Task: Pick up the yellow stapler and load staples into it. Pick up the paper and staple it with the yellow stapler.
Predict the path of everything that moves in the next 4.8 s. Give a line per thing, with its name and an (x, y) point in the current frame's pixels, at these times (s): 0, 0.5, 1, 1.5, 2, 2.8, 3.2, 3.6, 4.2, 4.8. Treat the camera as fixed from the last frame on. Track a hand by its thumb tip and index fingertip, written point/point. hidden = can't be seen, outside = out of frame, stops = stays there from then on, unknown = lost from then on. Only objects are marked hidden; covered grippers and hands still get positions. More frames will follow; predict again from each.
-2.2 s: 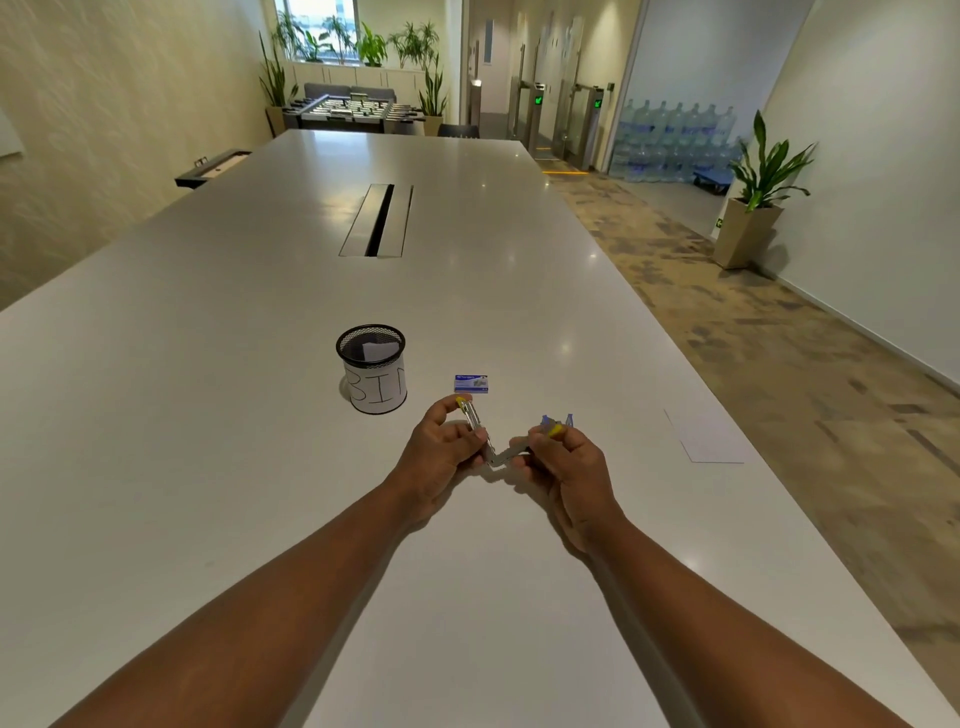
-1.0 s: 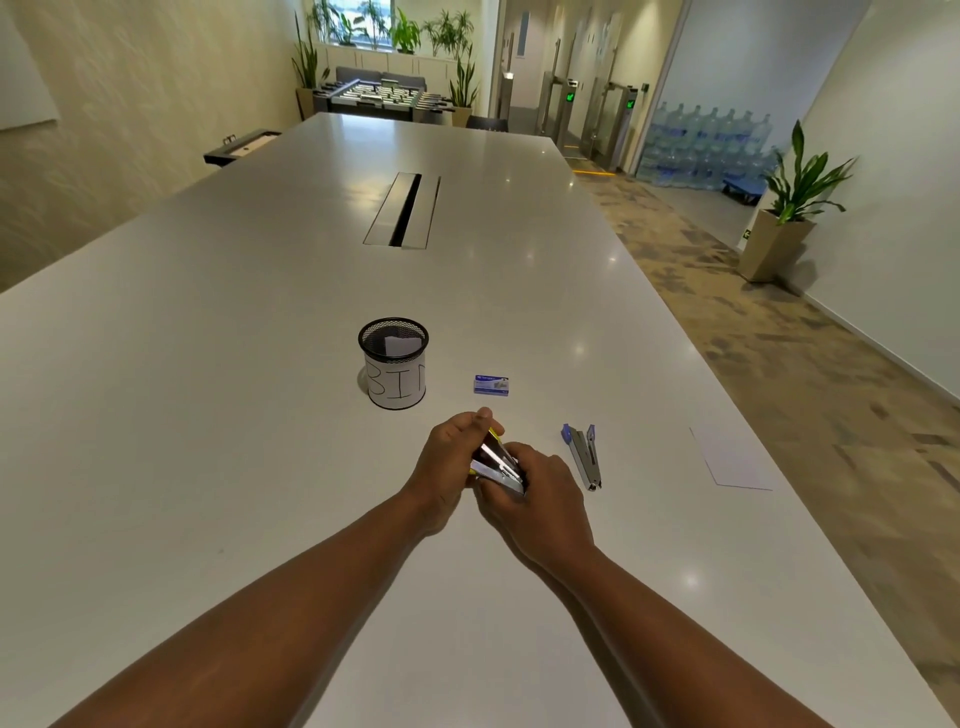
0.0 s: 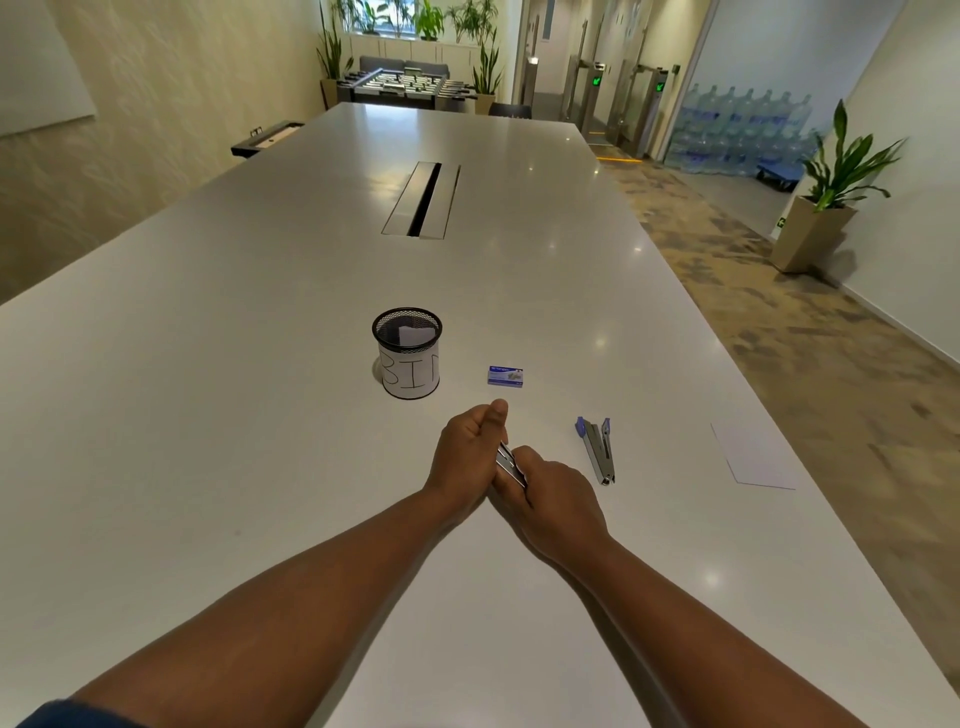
yellow stapler: (510, 465) (510, 456) (547, 439) (745, 456) (800, 465) (766, 452) (656, 413) (603, 406) (602, 387) (601, 394)
small white paper: (753, 455) (753, 455) (753, 455) (753, 455) (753, 455) (682, 434) (603, 413) (567, 411) (529, 419) (528, 434)
left hand: (500, 403)/(505, 440) (492, 400)/(509, 428) (495, 404)/(514, 438) (704, 472)/(697, 441) (771, 478)/(731, 414) (666, 445)/(664, 420) (601, 412)/(604, 393) (548, 392)/(549, 384) (523, 387)/(520, 382) (529, 401)/(519, 396)
right hand: (494, 468)/(518, 483) (490, 463)/(508, 456) (538, 450)/(549, 433) (739, 467)/(748, 460) (781, 484)/(790, 475) (725, 430)/(723, 437) (612, 407)/(609, 405) (548, 423)/(532, 408) (545, 393)/(550, 401) (548, 402)/(548, 415)

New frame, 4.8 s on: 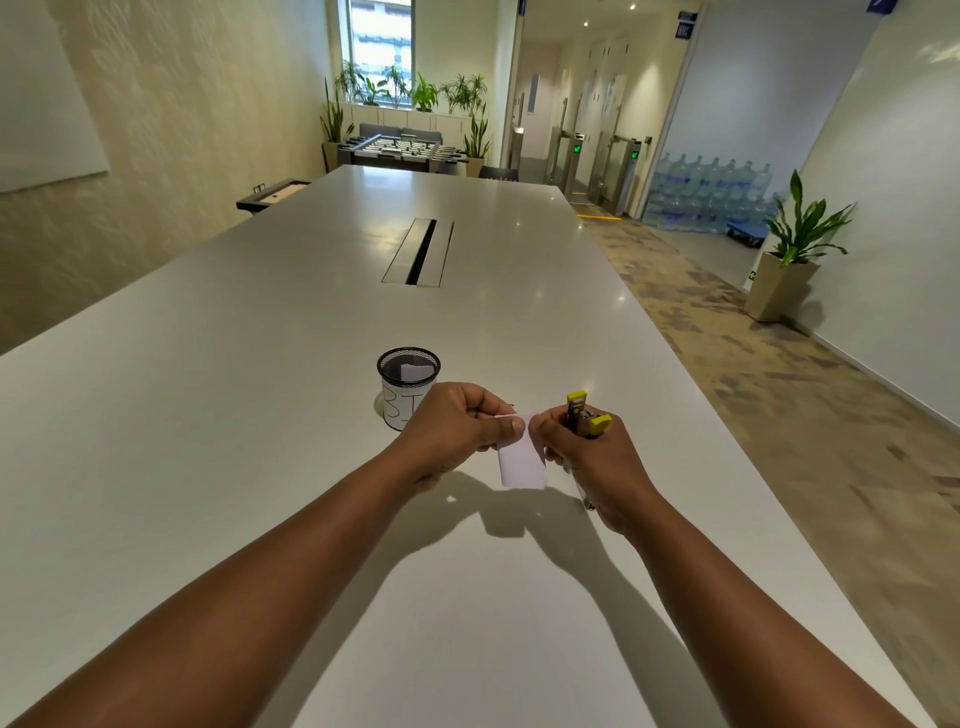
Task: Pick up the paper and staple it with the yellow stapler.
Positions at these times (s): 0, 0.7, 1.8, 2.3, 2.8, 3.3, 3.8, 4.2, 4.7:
yellow stapler: (583, 419) (583, 421) (583, 423) (589, 427) (552, 454) (538, 462) stops
small white paper: (521, 455) (516, 452) (519, 450) (521, 427) (507, 399) (519, 395) (529, 408) stops
left hand: (521, 425)/(511, 421) (511, 407)/(513, 419) (503, 422)/(489, 454) (511, 418)/(500, 432) (491, 406)/(483, 382) (497, 405)/(501, 385) (511, 424)/(513, 400) stops
right hand: (538, 426)/(537, 439) (539, 425)/(541, 438) (546, 422)/(547, 434) (546, 415)/(544, 422) (522, 436)/(536, 445) (523, 425)/(518, 425) (518, 416)/(513, 413) (523, 407)/(515, 407) (524, 408)/(516, 410)

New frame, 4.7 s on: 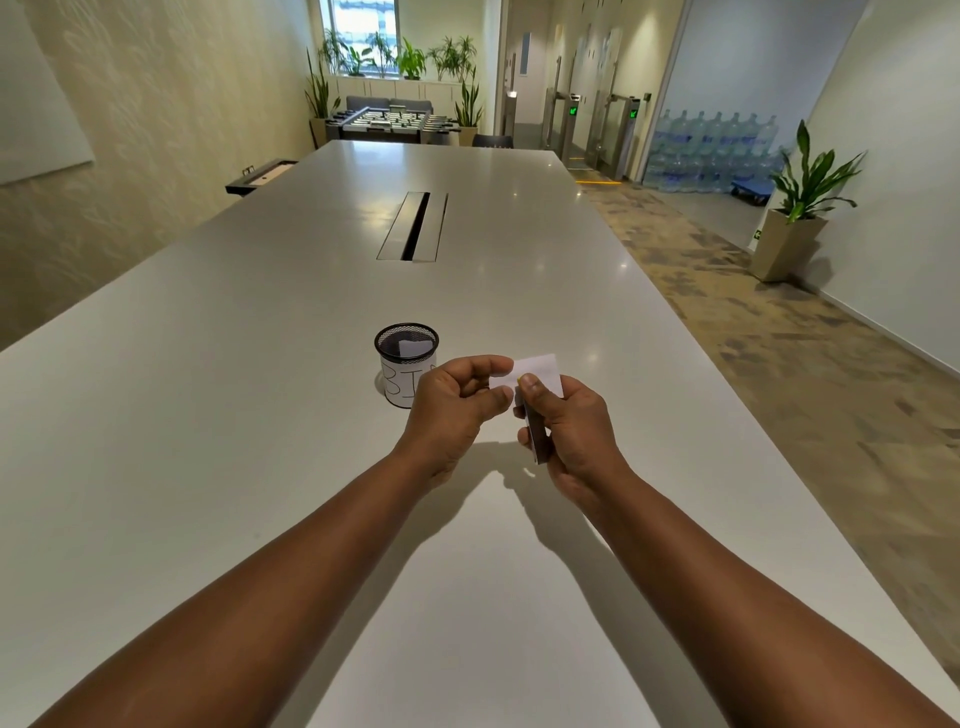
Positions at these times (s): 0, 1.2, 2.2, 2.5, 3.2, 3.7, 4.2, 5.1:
yellow stapler: (537, 428) (516, 438) stops
small white paper: (530, 374) (493, 371) (527, 350) (522, 351) (523, 351) (524, 357) (524, 368) (514, 368)
left hand: (509, 395)/(511, 368) (475, 386)/(476, 361) (494, 348)/(483, 325) (495, 353)/(499, 335) (503, 358)/(513, 343) (504, 360)/(511, 350) (513, 362)/(507, 361) (494, 340)/(506, 357)
right hand: (524, 379)/(516, 382) (508, 423)/(535, 435) (526, 367)/(524, 363) (530, 365)/(522, 362) (550, 360)/(542, 346) (549, 364)/(541, 350) stops

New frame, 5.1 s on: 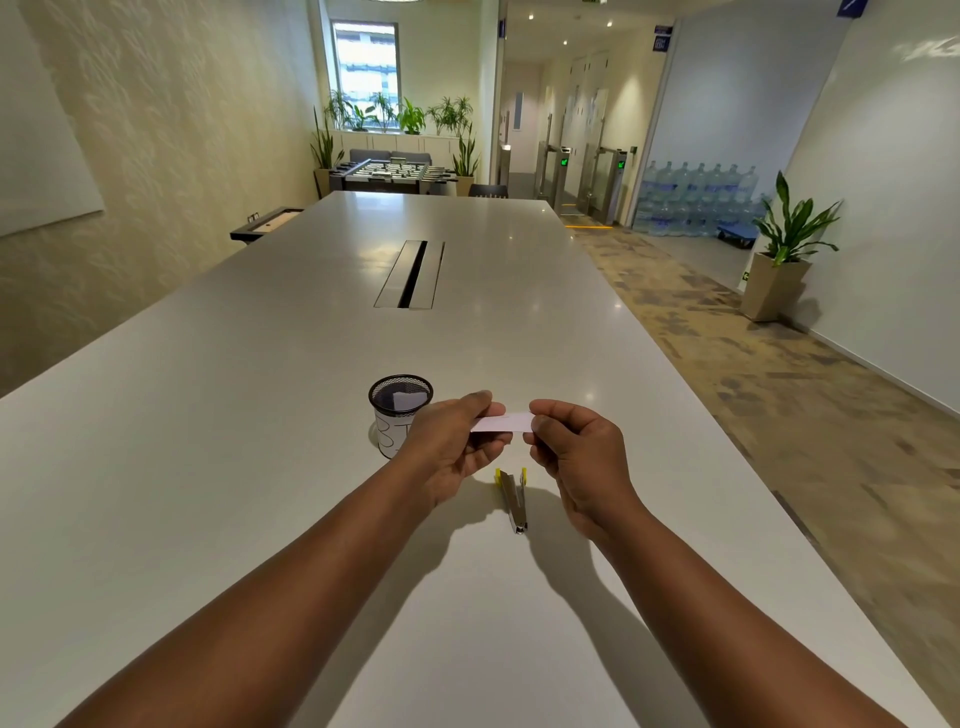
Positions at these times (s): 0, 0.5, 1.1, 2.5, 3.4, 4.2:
small white paper: (507, 423) (509, 420) (518, 423) (511, 429) (496, 436) (408, 389)
left hand: (487, 396)/(500, 413) (496, 413)/(501, 416) (506, 423)/(500, 415) (502, 423)/(493, 420) (474, 458)/(460, 441) (427, 491)/(435, 492)
right hand: (537, 422)/(530, 409) (539, 423)/(533, 412) (537, 428)/(532, 418) (527, 431)/(522, 417) (528, 439)/(517, 423) (437, 379)/(421, 372)

